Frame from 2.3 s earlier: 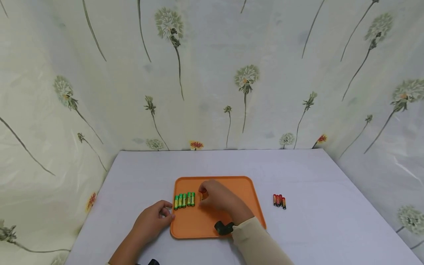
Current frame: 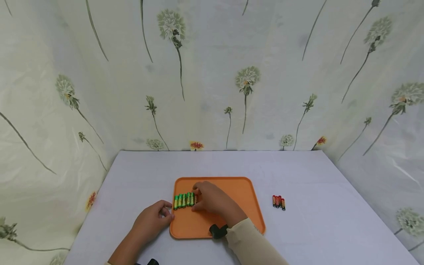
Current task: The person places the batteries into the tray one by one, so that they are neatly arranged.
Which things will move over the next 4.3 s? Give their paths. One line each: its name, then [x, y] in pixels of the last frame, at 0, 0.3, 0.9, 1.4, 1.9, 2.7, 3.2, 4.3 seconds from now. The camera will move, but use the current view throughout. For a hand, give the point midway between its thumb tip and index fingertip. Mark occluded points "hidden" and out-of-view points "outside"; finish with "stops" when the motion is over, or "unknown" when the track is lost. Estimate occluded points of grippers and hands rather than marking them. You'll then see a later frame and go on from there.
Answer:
right hand: [201, 197] [204, 196] [218, 192] [240, 186] [265, 188] [284, 198] [284, 201] [290, 197]

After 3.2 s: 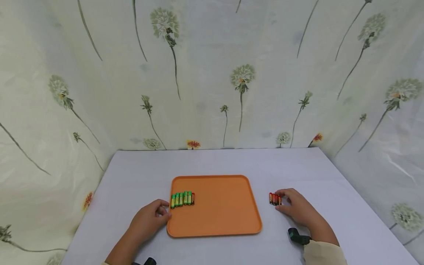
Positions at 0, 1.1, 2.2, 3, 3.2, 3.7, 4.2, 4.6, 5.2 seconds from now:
small red and black battery: [280, 200] [285, 196] [271, 187] [250, 186] [245, 186] [232, 185] [215, 185] [206, 189] [197, 196]
right hand: [281, 198] [287, 194] [273, 185] [253, 184] [248, 185] [236, 184] [219, 184] [211, 189] [202, 198]

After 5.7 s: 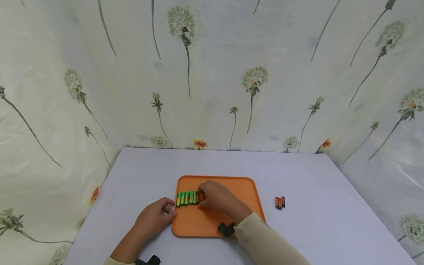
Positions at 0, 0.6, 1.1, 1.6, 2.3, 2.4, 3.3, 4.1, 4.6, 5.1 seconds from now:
right hand: [207, 198] [206, 199] [205, 197] [204, 197] [226, 190] [232, 189] [277, 193] [285, 202] stops

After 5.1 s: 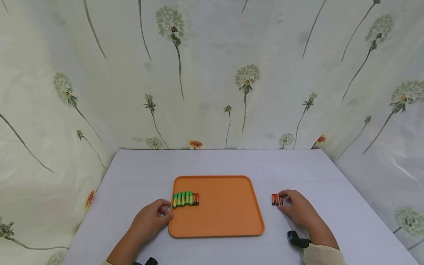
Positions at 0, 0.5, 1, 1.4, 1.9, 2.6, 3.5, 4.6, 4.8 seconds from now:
small red and black battery: [280, 200] [282, 200] [283, 199] [283, 197] [274, 195] [261, 190] [240, 188] [209, 187] [206, 188]
right hand: [284, 199] [284, 200] [285, 198] [284, 196] [277, 194] [264, 188] [245, 187] [216, 186] [212, 187]

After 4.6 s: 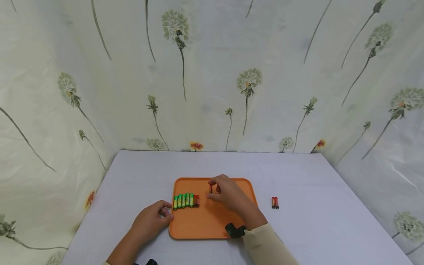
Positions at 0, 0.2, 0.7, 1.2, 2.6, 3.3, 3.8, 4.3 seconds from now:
small red and black battery: [211, 189] [207, 190] [202, 194] [201, 197] [200, 200] stops
right hand: [217, 188] [212, 189] [207, 194] [206, 196] [205, 199] [205, 198] [208, 198] [215, 195]

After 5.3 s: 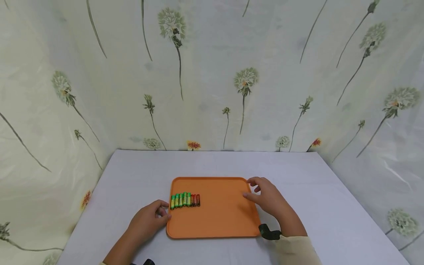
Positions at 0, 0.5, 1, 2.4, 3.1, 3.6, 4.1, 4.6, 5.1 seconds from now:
right hand: [252, 186] [263, 189] [274, 195] [276, 200] [277, 200] [277, 197] [278, 196] stops

